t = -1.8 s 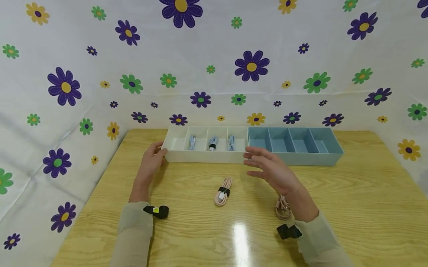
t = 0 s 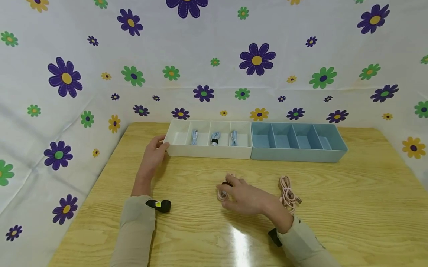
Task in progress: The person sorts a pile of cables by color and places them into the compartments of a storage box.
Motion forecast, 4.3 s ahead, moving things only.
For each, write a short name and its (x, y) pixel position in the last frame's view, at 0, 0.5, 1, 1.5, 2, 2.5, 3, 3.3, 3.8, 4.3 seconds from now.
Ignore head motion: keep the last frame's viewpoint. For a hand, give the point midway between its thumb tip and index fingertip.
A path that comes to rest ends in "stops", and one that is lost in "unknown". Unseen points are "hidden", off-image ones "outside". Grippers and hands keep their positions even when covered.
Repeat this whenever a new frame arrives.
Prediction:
pink coiled cable with black strap: (225, 188) (229, 187) (233, 191) (234, 193) (235, 194) (235, 192) stops
right hand: (213, 190) (218, 194) (221, 188) (220, 186) (219, 187) (221, 186) (223, 189) stops

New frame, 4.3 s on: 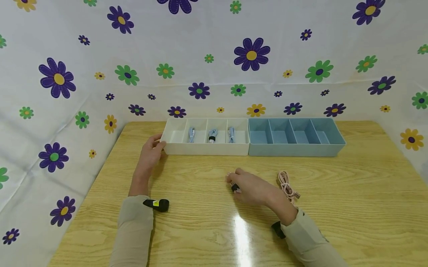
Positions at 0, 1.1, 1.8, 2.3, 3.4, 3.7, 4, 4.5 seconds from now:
pink coiled cable with black strap: (235, 188) (232, 179) (235, 167) (240, 157) (263, 140) (265, 136) (264, 130) (260, 124)
right hand: (223, 185) (223, 176) (224, 163) (230, 153) (254, 138) (257, 134) (256, 127) (252, 120)

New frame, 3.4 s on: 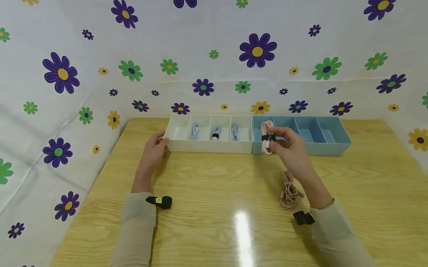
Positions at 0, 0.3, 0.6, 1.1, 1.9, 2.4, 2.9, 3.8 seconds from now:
pink coiled cable with black strap: (267, 138) (269, 135) (269, 128) (264, 122) (265, 124) (261, 127) (261, 128) (258, 134)
right hand: (259, 136) (262, 132) (260, 126) (256, 118) (255, 118) (251, 122) stops

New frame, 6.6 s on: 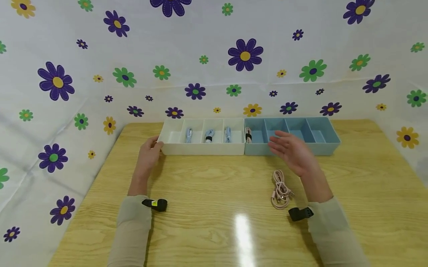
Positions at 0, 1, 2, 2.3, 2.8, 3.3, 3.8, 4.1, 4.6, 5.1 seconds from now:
right hand: (268, 134) (266, 145) (270, 161) (269, 162) (267, 167) (266, 184) (265, 188) stops

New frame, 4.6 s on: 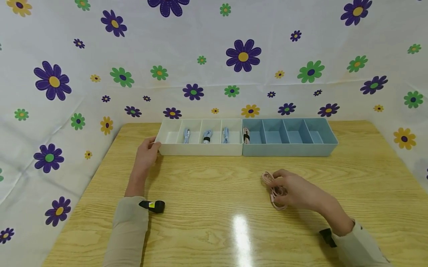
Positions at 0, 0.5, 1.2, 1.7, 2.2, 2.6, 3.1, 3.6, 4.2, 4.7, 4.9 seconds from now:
loosely knotted pink cable bundle: (275, 190) (274, 189) (274, 184) (278, 176) (282, 167) (282, 157) (279, 144) (273, 135) (272, 131) stops
right hand: (261, 191) (261, 189) (264, 182) (267, 174) (273, 165) (273, 156) (270, 143) (265, 132) (264, 128) stops

